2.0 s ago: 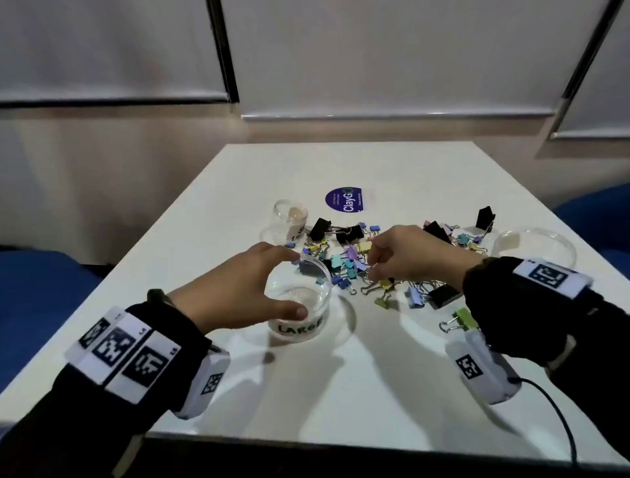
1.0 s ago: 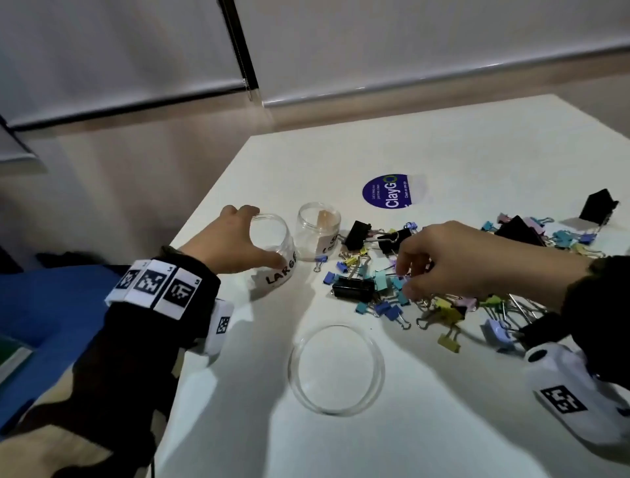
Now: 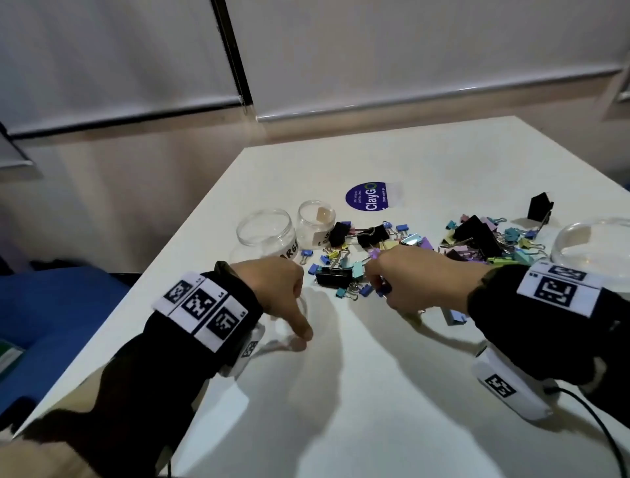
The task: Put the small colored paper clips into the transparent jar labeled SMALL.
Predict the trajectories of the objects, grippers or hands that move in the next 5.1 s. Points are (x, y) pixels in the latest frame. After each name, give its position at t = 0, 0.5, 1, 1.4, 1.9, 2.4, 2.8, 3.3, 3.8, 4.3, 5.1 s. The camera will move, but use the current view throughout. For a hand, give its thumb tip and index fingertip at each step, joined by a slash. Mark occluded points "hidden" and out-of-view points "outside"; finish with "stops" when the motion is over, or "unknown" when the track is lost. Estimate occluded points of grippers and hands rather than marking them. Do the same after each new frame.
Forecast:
clear jar labeled SMALL: (316, 224) (323, 220) (348, 253) (375, 299) (366, 314) (365, 315) (365, 315) (355, 314) (341, 309) stops
large clear round lid: (273, 333) (276, 306) (276, 306) hidden hidden hidden hidden hidden hidden hidden hidden
left hand: (312, 336)/(295, 294) (332, 235)/(314, 202) (361, 278)/(356, 233) (389, 324)/(371, 269) (383, 339)/(371, 275) (375, 338)/(370, 277) (375, 339)/(368, 283) (363, 335)/(356, 283) (352, 333)/(341, 284) stops
right hand: (394, 287)/(379, 290) (390, 283)/(377, 288) (404, 247)/(387, 259) (372, 263)/(369, 246) (413, 320)/(410, 316) (416, 287)/(403, 289) (388, 259)/(372, 261) (380, 273)/(364, 271) (387, 246)/(377, 260) (375, 265)/(372, 267) (353, 276)/(349, 275)

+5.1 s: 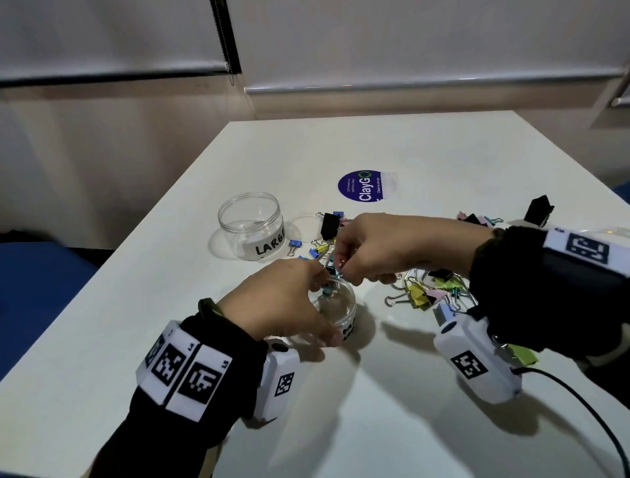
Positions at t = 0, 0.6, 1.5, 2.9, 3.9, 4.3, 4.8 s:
clear jar labeled SMALL: (333, 310) (317, 306) (311, 307) stops
left hand: (341, 339)/(333, 282) (325, 337)/(316, 278) (316, 335)/(308, 278) (318, 335)/(307, 283) (319, 335)/(308, 283) (317, 333)/(301, 293) (318, 335)/(310, 283)
right hand: (348, 277)/(344, 274) (339, 284)/(326, 289) (314, 239)/(303, 241) (334, 229)/(315, 239) (319, 241)/(314, 244) (312, 266)/(298, 262) (316, 245)/(294, 251)

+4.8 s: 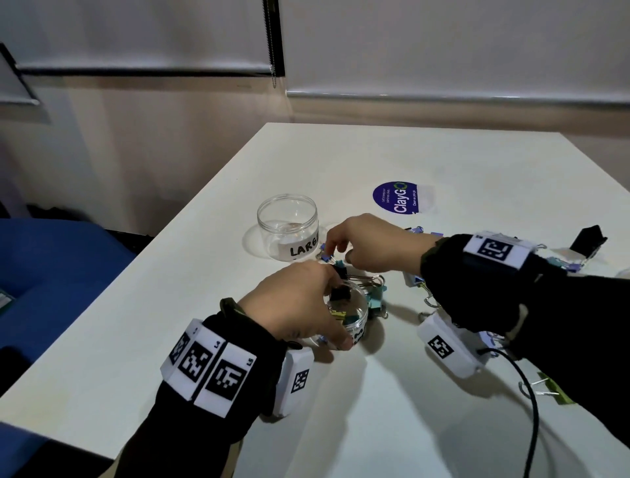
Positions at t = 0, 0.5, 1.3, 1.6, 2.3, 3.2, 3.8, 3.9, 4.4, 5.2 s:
small blue binder clip: (325, 248) (325, 248) (325, 248) (325, 248) (325, 248) (349, 266) hidden hidden hidden hidden
right hand: (352, 252)/(328, 256) (348, 259)/(333, 260) (354, 264)/(360, 254) (352, 239)/(354, 243) (322, 231)/(337, 244) (347, 282)/(344, 276) (393, 240)/(377, 243) (392, 243)/(376, 247) (385, 256)/(373, 256) (363, 252)/(367, 225)

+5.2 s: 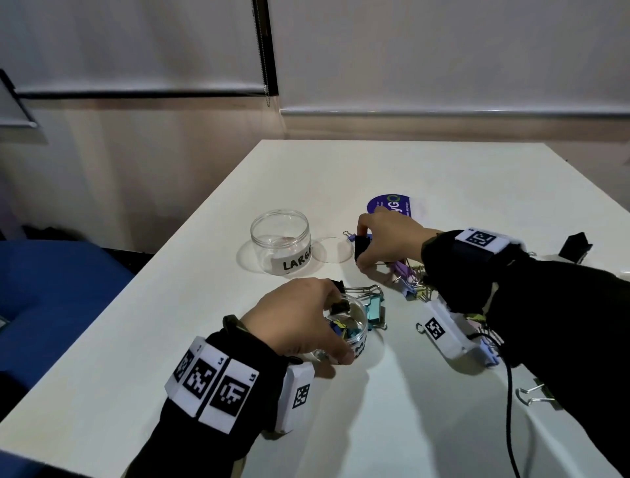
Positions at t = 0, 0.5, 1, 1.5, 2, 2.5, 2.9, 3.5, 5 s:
large black binder clip: (362, 246) (344, 268) stops
right hand: (360, 265)/(362, 239) (377, 228)/(374, 227) (375, 248)/(367, 239) (374, 250)/(377, 246) (350, 277)/(348, 272) (343, 294)/(339, 287) (386, 319)/(377, 323) (375, 319)/(373, 311) (354, 295)/(350, 294)

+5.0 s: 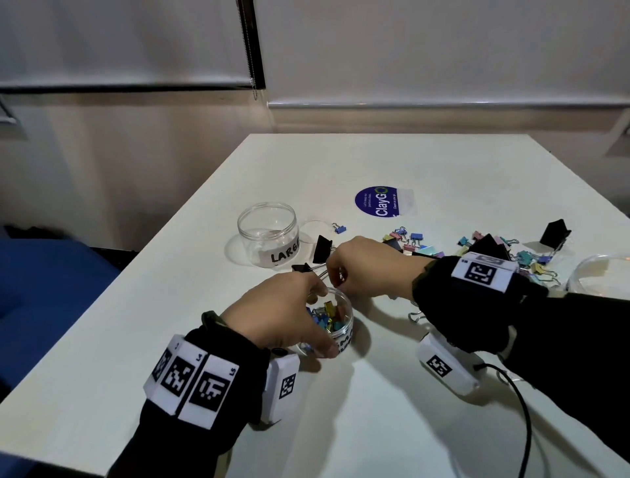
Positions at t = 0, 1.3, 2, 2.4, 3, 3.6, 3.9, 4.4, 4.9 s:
right hand: (341, 285)/(338, 283) (348, 276)/(358, 271) (340, 262)/(336, 278) (338, 287)/(328, 294) (357, 224)/(350, 229) (346, 230)/(337, 228) (356, 229)/(339, 218) (355, 233)/(344, 231) (386, 220)/(403, 219)

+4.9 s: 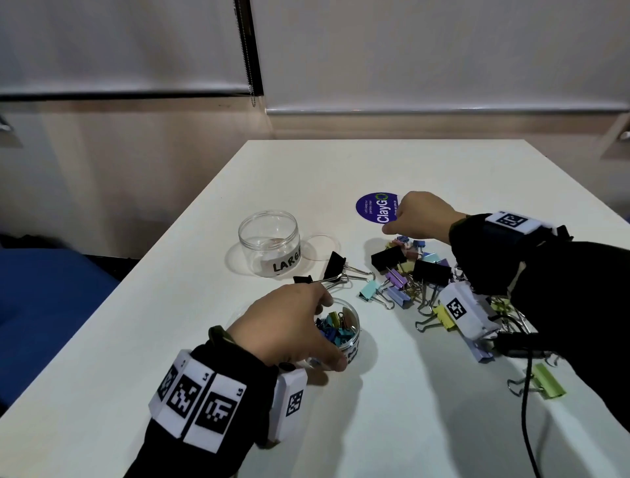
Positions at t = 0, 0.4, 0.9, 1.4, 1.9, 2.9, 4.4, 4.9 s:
left hand: (344, 366)/(334, 301) (346, 366)/(334, 300) (348, 367)/(335, 299) (348, 365)/(335, 301) (348, 366)/(335, 301) (352, 369)/(340, 301) (354, 374)/(342, 304) (354, 374)/(343, 303)
right hand: (389, 228)/(405, 227) (404, 244)/(397, 241) (399, 242)/(410, 245) (413, 224)/(412, 229) (394, 235)/(400, 234) (385, 246)/(379, 239) (398, 243)/(395, 246) (369, 240)/(369, 231)

